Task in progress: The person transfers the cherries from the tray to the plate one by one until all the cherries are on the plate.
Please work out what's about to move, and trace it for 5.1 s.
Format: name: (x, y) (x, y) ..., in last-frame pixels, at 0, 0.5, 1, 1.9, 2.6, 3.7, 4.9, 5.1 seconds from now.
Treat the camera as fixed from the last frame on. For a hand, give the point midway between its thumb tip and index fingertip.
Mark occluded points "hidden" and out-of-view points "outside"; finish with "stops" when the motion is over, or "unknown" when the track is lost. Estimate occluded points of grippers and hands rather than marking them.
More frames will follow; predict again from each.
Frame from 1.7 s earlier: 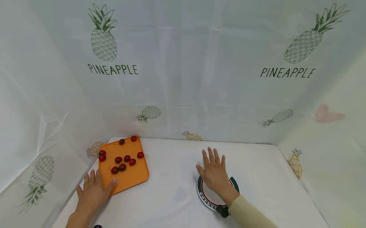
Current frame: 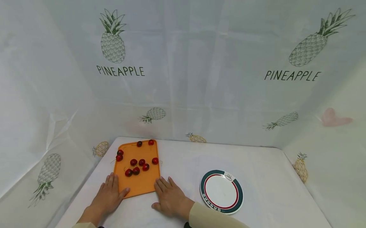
orange tray: (137, 168) (145, 172) (150, 174) (163, 181) hidden (168, 186) stops
red cherry: (129, 172) (136, 175) (141, 177) (153, 183) (158, 188) stops
red cherry: (136, 171) (144, 174) (148, 176) (161, 184) (165, 188) stops
red cherry: (119, 158) (129, 159) (133, 160) (148, 163) (152, 166) stops
left hand: (121, 185) (130, 189) (134, 190) (146, 197) unknown
right hand: (152, 198) (159, 207) (164, 211) outside (197, 206) (246, 187) (240, 189) (239, 188)

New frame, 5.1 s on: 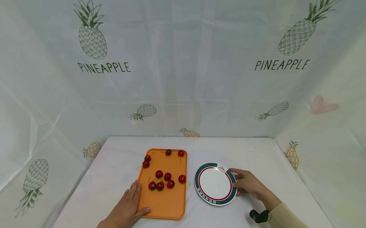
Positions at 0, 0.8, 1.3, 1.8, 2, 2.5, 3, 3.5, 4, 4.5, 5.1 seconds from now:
red cherry: (152, 186) (152, 186) (152, 186) (152, 186) (152, 186) (152, 186) (152, 185) (153, 180) (156, 172) (164, 163) (185, 163)

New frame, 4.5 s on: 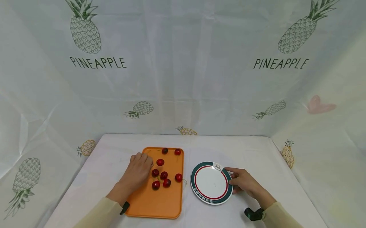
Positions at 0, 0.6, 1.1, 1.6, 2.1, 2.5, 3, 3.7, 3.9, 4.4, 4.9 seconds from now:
red cherry: (160, 162) (182, 162) (202, 166) (212, 170) stops
left hand: (149, 168) (173, 166) (194, 168) (205, 170) (206, 172) (207, 173) (208, 172) (182, 168) (165, 168) (151, 178) (152, 182)

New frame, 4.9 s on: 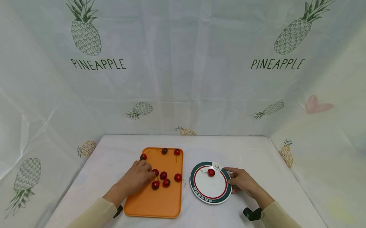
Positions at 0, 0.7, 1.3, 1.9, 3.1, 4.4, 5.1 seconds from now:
red cherry: (156, 185) (155, 184) (155, 184) (161, 176) (200, 167) (217, 177) (217, 176)
left hand: (152, 182) (149, 183) (148, 183) (152, 177) (192, 168) (211, 177) (211, 176)

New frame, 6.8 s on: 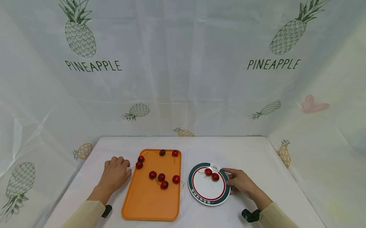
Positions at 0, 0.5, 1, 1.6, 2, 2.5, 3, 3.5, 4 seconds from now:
red cherry: (139, 165) (139, 165) (139, 165) (141, 163) (151, 162) (163, 162) (176, 167) (199, 175) (212, 182)
left hand: (127, 171) (128, 170) (128, 169) (131, 166) (141, 164) (153, 166) (167, 169) (191, 174) (206, 183)

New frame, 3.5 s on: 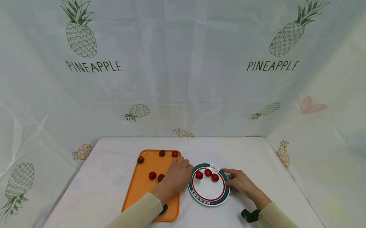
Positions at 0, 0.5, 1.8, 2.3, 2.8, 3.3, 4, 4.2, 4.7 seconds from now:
red cherry: (199, 175) (212, 183) (220, 183) stops
left hand: (191, 174) (205, 184) (215, 178) (192, 166) (163, 166) (149, 185) (157, 188) stops

